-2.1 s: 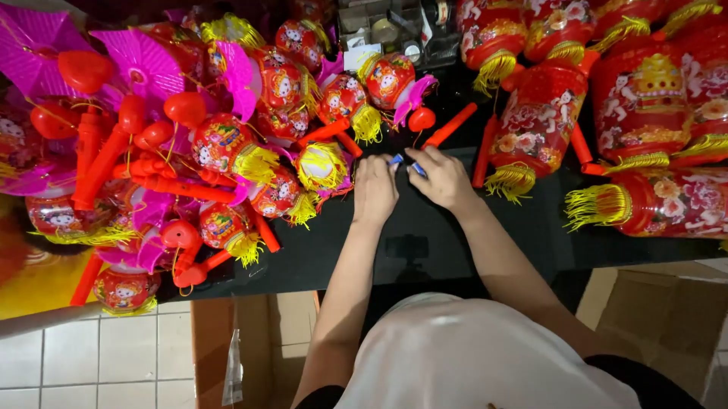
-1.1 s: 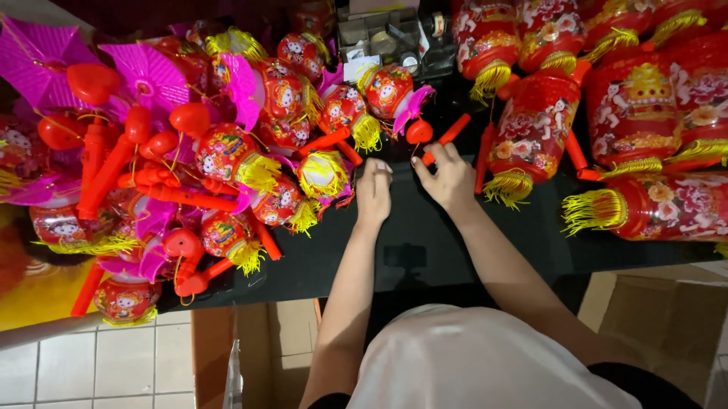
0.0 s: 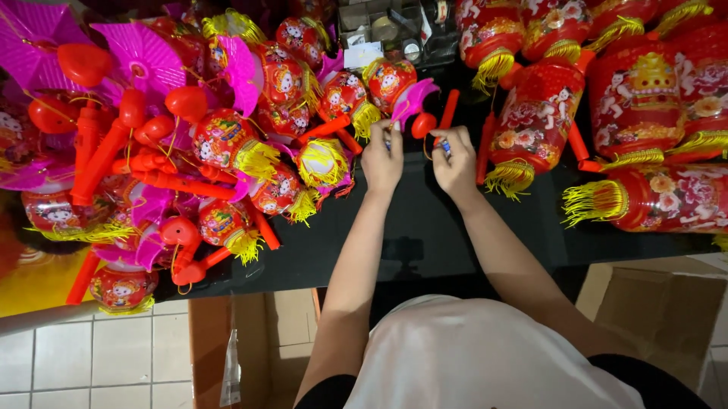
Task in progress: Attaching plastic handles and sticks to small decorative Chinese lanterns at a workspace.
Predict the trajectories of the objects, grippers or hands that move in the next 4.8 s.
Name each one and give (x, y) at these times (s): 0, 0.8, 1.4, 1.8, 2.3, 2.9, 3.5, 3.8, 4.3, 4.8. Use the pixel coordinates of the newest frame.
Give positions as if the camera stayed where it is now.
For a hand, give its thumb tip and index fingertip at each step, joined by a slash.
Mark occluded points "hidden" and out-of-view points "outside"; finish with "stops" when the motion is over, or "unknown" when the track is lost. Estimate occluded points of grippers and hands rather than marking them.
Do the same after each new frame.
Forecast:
small round red lantern with pink roof: (395, 84) (404, 109) (409, 111) (410, 110) (409, 112) (410, 113) (409, 112) (408, 116) (408, 130) (415, 143)
red plastic lantern handle: (447, 117) (427, 167) (429, 178) (429, 178) (429, 178) (429, 178) (429, 178) (429, 178) (429, 178) (425, 186)
blue and white battery: (387, 140) hidden hidden hidden hidden (380, 153) (374, 150) hidden hidden hidden
left hand: (397, 128)/(392, 125) (371, 131)/(380, 137) (373, 132)/(379, 135) (381, 133)/(383, 138) (375, 132)/(386, 144) (396, 138)/(390, 143) (387, 134)/(388, 143) (383, 134)/(384, 145) (396, 148)/(394, 154) (401, 171)/(409, 156)
right hand: (441, 146)/(431, 134) (430, 143)/(451, 120) (430, 140)/(430, 136) (438, 135)/(434, 131) (431, 141)/(433, 128) (437, 136)/(436, 135) (431, 139)/(436, 135) (427, 141)/(431, 142) (436, 136)/(432, 144) (411, 176)/(431, 141)

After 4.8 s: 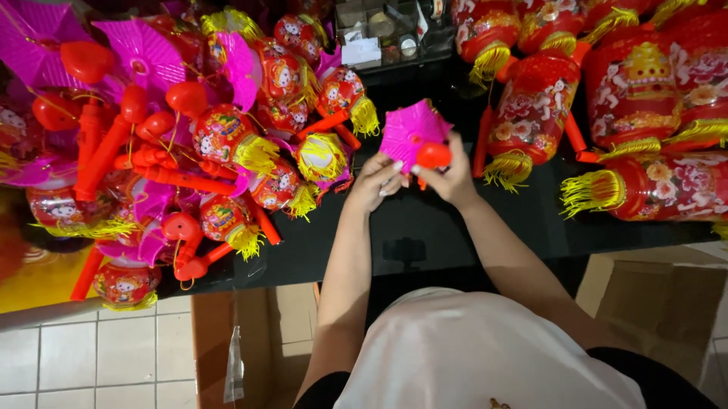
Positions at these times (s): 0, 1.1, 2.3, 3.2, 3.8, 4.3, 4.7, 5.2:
small round red lantern with pink roof: (413, 136) (405, 150) (440, 143) (409, 147) (416, 148) (418, 144) (406, 138) (390, 140)
red plastic lantern handle: (423, 176) (454, 169) (471, 159) (458, 164) (453, 168) (457, 166) (464, 159) (443, 152)
blue and white battery: hidden hidden hidden hidden (392, 176) (390, 173) (397, 180) (406, 190)
left hand: (400, 164)/(408, 149) (391, 166)/(395, 138) (386, 153)/(399, 162) (408, 168)/(398, 135) (416, 180)/(402, 133) (414, 174)/(400, 130) (402, 164)/(390, 131) (399, 165)/(360, 148)
right hand: (410, 169)/(429, 134) (431, 171)/(431, 149) (453, 158)/(452, 128) (439, 153)/(440, 154) (429, 169)/(435, 137) (436, 166)/(434, 152) (466, 133)/(438, 132) (437, 155)/(431, 138)

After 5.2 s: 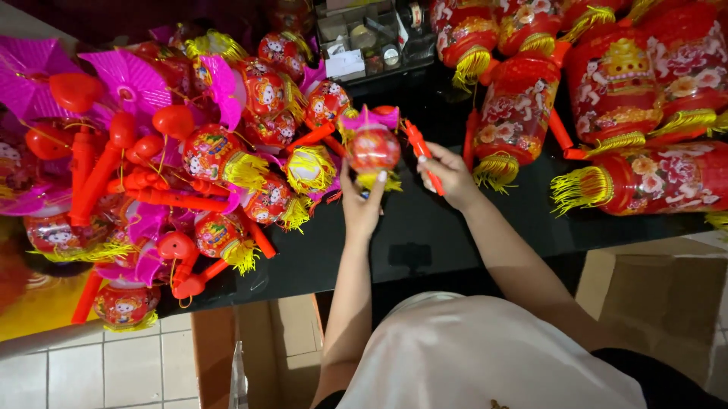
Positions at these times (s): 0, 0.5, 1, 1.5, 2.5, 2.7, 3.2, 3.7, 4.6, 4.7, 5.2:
small round red lantern with pink roof: (372, 148) (357, 151) stops
blue and white battery: (393, 196) (402, 206) (399, 195) (396, 185) stops
left hand: (384, 172)/(346, 158) (419, 189)/(411, 178) (417, 151)/(416, 142) (403, 151)/(405, 140) (396, 150)/(405, 141) (398, 149)/(407, 140) (397, 149)/(406, 139) stops
right hand: (422, 160)/(416, 143) (420, 176)/(415, 156) (417, 169)/(420, 143) (423, 180)/(429, 176) (444, 163)/(446, 180) (447, 162)/(451, 175) (441, 164)/(447, 178) (443, 161)/(448, 166) (439, 164)/(434, 156) (435, 164)/(435, 150) (437, 163)/(441, 151)

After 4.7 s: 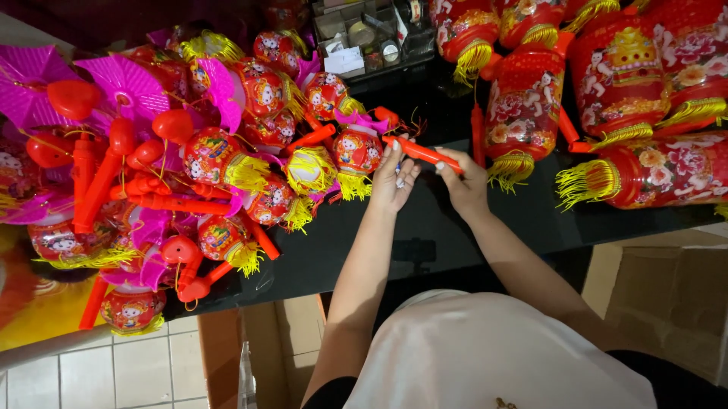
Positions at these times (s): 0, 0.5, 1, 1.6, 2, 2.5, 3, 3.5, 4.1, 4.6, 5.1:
red plastic lantern handle: (424, 155) (426, 154) (426, 154) (425, 148) (414, 155) (432, 166) stops
blue and white battery: hidden hidden hidden hidden (451, 165) (456, 129) (442, 125) (448, 136) (444, 144) (445, 141) (449, 141)
left hand: (397, 144)/(406, 134) (397, 144)/(403, 134) (395, 144)/(403, 134) (409, 147)/(418, 144) (410, 150)/(408, 151) (441, 162)/(424, 153) (444, 174)/(423, 161) stops
right hand: (438, 162)/(437, 148) (439, 161)/(444, 148) (441, 160)/(444, 147) (438, 160)/(438, 142) (443, 174)/(444, 145) (458, 135)/(462, 115) (447, 131)/(446, 106) (449, 136)/(455, 111) (450, 136)/(447, 113) (451, 132)/(463, 130) (454, 128)/(463, 128)

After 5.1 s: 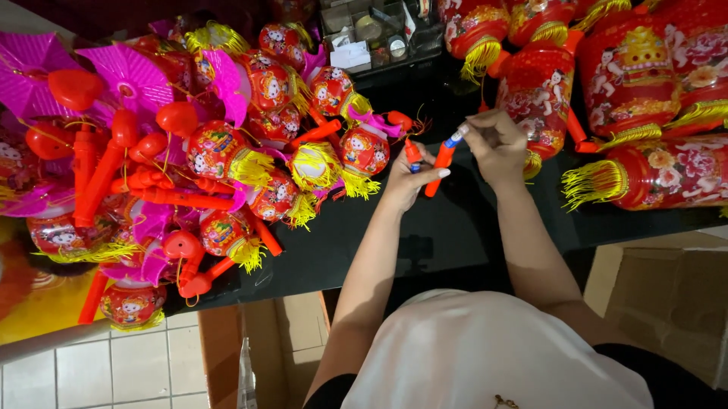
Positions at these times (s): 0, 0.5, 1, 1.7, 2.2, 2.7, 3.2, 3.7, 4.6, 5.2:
red plastic lantern handle: (439, 168) (432, 160) (421, 147) (421, 145) (420, 144) (431, 158) (436, 161) (430, 155) (422, 156) (428, 153)
blue and white battery: (414, 168) (410, 165) (412, 170) (415, 176) (435, 174) (467, 116) (460, 123) (444, 130) hidden hidden
left hand: (445, 174)/(424, 155) (436, 158)/(422, 153) (420, 148)/(416, 150) (423, 146)/(419, 148) (416, 144)/(411, 147) (432, 156)/(416, 154) (439, 163)/(421, 156) (434, 154)/(418, 152) (408, 141)/(415, 133) (419, 142)/(420, 135)
right hand: (462, 124)/(471, 124) (439, 160)/(446, 150) (413, 188)/(420, 186) (412, 181)/(423, 180) (449, 174)/(444, 165) (486, 113)/(490, 98) (466, 116)/(475, 107) (439, 148)/(446, 128) (420, 169)/(423, 157) (430, 160)/(433, 149)

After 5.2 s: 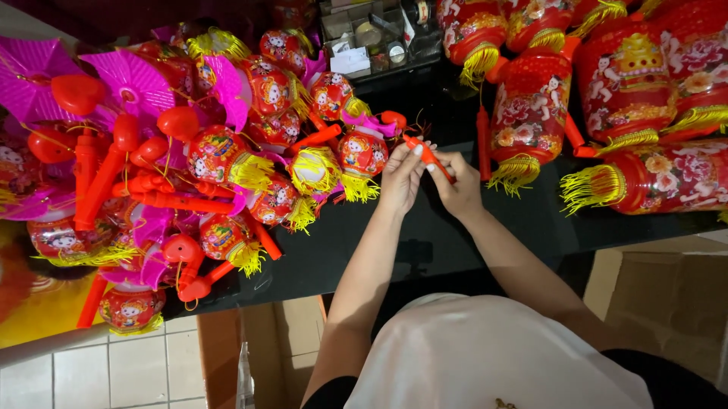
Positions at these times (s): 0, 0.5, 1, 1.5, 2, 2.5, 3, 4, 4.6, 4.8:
small round red lantern with pink roof: (363, 151) (363, 151) (363, 151) (363, 151) (363, 151) (363, 151) (363, 151) (363, 151) (391, 144) (398, 148)
red plastic lantern handle: (429, 159) (430, 156) (425, 155) (427, 159) (427, 156) (425, 164) (432, 176) (451, 162) (448, 153) (450, 150)
left hand: (420, 148)/(421, 141) (420, 151)/(419, 132) (417, 147)/(418, 135) (420, 151)/(415, 135) (419, 152)/(419, 133) (417, 153)/(416, 139) (424, 155)/(422, 138) (438, 180)/(436, 140) (407, 159)/(371, 132) (421, 157)/(373, 142)
right hand: (431, 166)/(434, 155) (430, 169)/(435, 156) (436, 165)/(436, 156) (428, 167)/(430, 158) (427, 172)/(429, 164) (420, 178)/(423, 162) (431, 167)/(428, 162) (455, 163)/(435, 152) (448, 150)/(438, 144) (452, 147)/(439, 145)

